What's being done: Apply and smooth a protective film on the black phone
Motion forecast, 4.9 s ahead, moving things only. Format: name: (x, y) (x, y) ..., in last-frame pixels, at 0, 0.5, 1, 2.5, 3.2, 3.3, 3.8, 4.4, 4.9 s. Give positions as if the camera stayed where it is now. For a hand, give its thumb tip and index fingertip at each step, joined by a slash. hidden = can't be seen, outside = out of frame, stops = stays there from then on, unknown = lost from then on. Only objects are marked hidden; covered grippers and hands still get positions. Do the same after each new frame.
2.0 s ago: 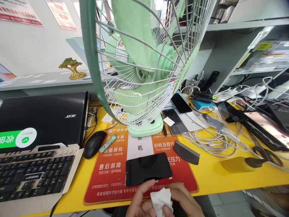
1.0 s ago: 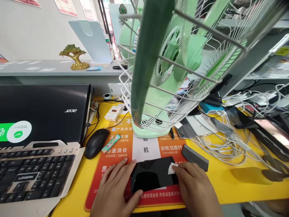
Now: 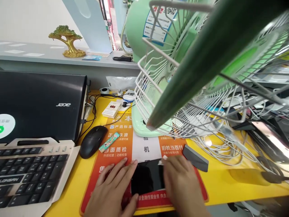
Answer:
white cleaning wipe: (162, 162) (155, 163) (147, 169) (137, 160) (164, 169) (152, 174) (150, 169) (155, 170) (176, 166)
black phone: (154, 176) (154, 175) (155, 173) (160, 169) (158, 170) (157, 171) (154, 171) (151, 173) (152, 174)
right hand: (166, 167)/(159, 164) (161, 168)/(155, 165) (154, 175)/(147, 172) (141, 173)/(136, 173) (169, 178)/(160, 177) (161, 183)/(151, 182) (155, 179)/(150, 181) (161, 177)/(154, 179) (181, 172)/(176, 172)

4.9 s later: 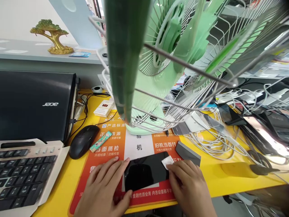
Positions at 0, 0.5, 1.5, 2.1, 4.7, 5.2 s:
white cleaning wipe: (168, 162) (170, 166) (130, 179) (130, 181) (217, 173) (217, 173)
black phone: (148, 171) (149, 171) (151, 167) (153, 168) hidden (144, 154)
left hand: (124, 185)/(128, 161) (124, 185)/(128, 160) (122, 185)/(128, 161) (118, 188)/(129, 162) (181, 153)/(205, 147) unknown
right hand: (172, 169)/(167, 169) (175, 173)/(169, 173) (137, 189)/(130, 192) (132, 194)/(131, 198) unknown

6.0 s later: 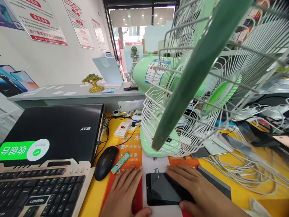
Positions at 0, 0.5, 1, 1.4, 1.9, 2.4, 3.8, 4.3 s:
black squeegee with gray edge: (215, 182) (215, 182) (215, 182) (215, 182) (215, 182) (215, 182) (203, 178) (198, 184)
left hand: (145, 207)/(144, 171) (149, 205)/(149, 170) (150, 203)/(152, 172) (150, 201)/(152, 173) (150, 202)/(153, 174) (149, 202)/(156, 178) (154, 210)/(160, 192) (155, 202)/(157, 188)
right hand: (188, 204)/(166, 172) (180, 205)/(161, 174) (179, 206)/(161, 174) (182, 204)/(164, 174) (183, 205)/(165, 174) (182, 204)/(165, 174) (208, 176)/(212, 184) (206, 178)/(210, 196)

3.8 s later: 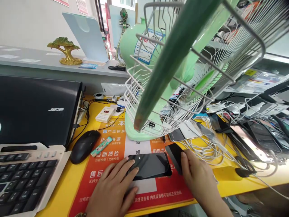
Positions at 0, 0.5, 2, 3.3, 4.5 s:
black squeegee with gray edge: (176, 157) (172, 161) (167, 161) (180, 160) (178, 161)
left hand: (132, 184)/(139, 169) (133, 177)/(137, 167) (133, 176)/(137, 161) (134, 157)/(134, 160) (136, 177)/(141, 153)
right hand: (181, 155)/(182, 161) (178, 156)/(179, 169) (167, 159)/(168, 148) (183, 157)/(185, 148) (181, 159)/(183, 147)

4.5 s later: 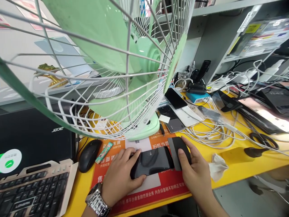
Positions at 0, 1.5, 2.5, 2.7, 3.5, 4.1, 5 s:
black squeegee with gray edge: (179, 153) (175, 154) (176, 154) (175, 154) (175, 154) (174, 154) (165, 159)
left hand: (140, 175)/(142, 151) (134, 177)/(136, 153) (134, 176)/(138, 154) (134, 177)/(138, 154) (135, 176)/(138, 154) (134, 176)/(138, 154) (135, 178)/(136, 156)
right hand: (180, 150)/(182, 137) (175, 151)/(177, 138) (176, 150)/(177, 138) (176, 150)/(177, 138) (175, 150)/(176, 139) (175, 151)/(176, 139) (166, 157)/(164, 144)

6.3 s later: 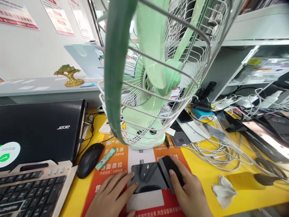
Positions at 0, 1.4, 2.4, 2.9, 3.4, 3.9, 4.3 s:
black squeegee with gray edge: (170, 173) (175, 171) (173, 171) (175, 171) (171, 167) (168, 167) (133, 168)
left hand: (131, 206)/(137, 184) (125, 198)/(132, 184) (127, 195)/(133, 184) (129, 204)/(138, 185) (129, 198)/(138, 186) (128, 198)/(138, 185) (126, 195)/(130, 176)
right hand: (172, 171)/(170, 157) (175, 168)/(174, 155) (173, 168)/(172, 155) (176, 169)/(176, 156) (171, 168)/(172, 158) (168, 168)/(169, 158) (138, 175)/(138, 159)

